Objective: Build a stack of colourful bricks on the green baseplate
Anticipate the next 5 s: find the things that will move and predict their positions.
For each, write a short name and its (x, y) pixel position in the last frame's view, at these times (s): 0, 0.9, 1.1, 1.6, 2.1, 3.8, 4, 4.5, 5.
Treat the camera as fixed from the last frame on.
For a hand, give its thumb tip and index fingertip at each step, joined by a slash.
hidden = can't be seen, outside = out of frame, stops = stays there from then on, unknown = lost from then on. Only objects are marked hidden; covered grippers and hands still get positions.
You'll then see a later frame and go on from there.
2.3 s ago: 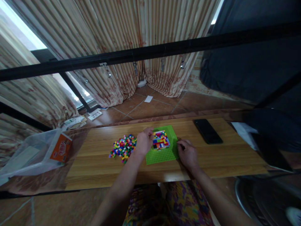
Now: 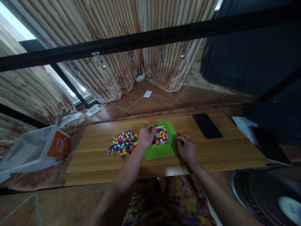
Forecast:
small green brick: hidden hidden hidden hidden hidden hidden hidden (129, 145) (134, 153)
left hand: (154, 128)/(155, 127) (141, 126)/(144, 126) (124, 130)/(127, 128) (126, 135)/(130, 132) (124, 134)/(127, 133) (128, 138)/(130, 135) (128, 137)/(128, 136) (130, 144)/(130, 144) (136, 151)/(136, 150)

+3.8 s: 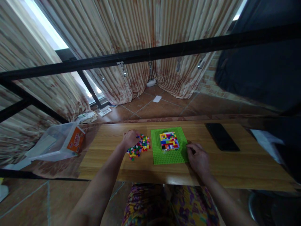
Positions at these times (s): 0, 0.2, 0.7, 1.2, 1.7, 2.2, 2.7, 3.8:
small green brick: hidden hidden (139, 147) (144, 155) (145, 152) (144, 150) hidden hidden
left hand: (138, 140)/(140, 138) (138, 139)/(138, 138) (141, 146)/(140, 146) (146, 154)/(146, 153) (145, 152)/(146, 151) (143, 151)/(144, 149) (144, 150)/(145, 148) (149, 150)/(149, 150)

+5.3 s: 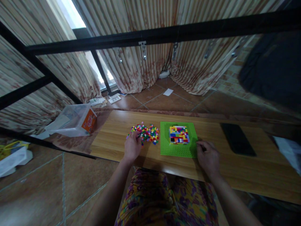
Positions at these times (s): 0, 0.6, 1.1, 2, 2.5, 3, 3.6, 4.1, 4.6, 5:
left hand: (141, 138)/(141, 134) (148, 141)/(147, 139) (153, 145)/(152, 145) (154, 144)/(153, 144) (155, 143)/(153, 140) (154, 143)/(152, 139) (146, 141)/(146, 138) (136, 135)/(138, 132) (142, 137)/(141, 135) (150, 144)/(149, 144)

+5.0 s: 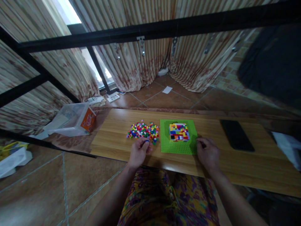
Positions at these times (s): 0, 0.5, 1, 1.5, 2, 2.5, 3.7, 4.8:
left hand: (151, 142)/(149, 142) (153, 144)/(153, 143) (155, 144)/(152, 137) (143, 142)/(142, 137) (135, 136)/(136, 134) (140, 141)/(138, 140) (149, 145)/(150, 143) (140, 145)/(139, 140)

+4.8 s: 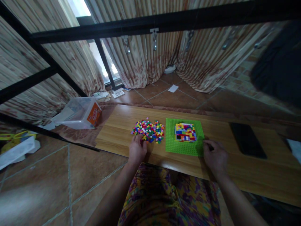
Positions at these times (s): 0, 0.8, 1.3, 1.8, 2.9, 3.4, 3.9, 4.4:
left hand: (144, 142)/(144, 137) (153, 144)/(152, 137) (148, 141)/(150, 137) (147, 145)/(148, 141) (147, 142)/(148, 142) (151, 140)/(152, 140) (154, 143)/(152, 137) (142, 140)/(143, 135)

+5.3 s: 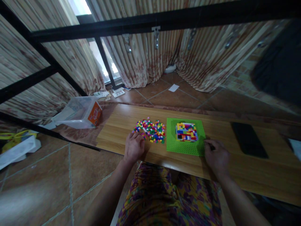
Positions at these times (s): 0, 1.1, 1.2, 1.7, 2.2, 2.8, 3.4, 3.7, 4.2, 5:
left hand: (143, 141)/(145, 141) (143, 139)/(143, 139) (144, 139)/(143, 139) (148, 139)/(147, 140) (147, 136)/(147, 136) (147, 140)/(147, 134) (146, 139)/(148, 136) (146, 139)/(148, 133) (148, 141)/(149, 132) (147, 138)/(150, 138)

